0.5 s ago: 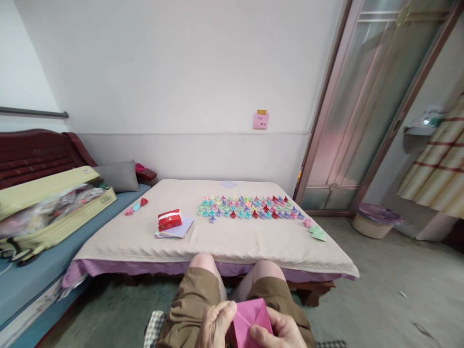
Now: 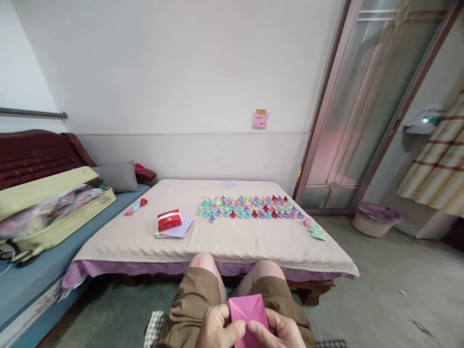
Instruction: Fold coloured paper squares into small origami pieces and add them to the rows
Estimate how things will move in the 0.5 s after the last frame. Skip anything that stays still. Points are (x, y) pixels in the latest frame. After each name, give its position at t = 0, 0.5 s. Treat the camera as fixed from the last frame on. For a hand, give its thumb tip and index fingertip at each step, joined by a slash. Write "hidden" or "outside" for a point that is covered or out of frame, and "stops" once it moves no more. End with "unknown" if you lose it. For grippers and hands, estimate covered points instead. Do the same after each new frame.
left hand: (251, 321)/(254, 331) (241, 307)/(246, 308)

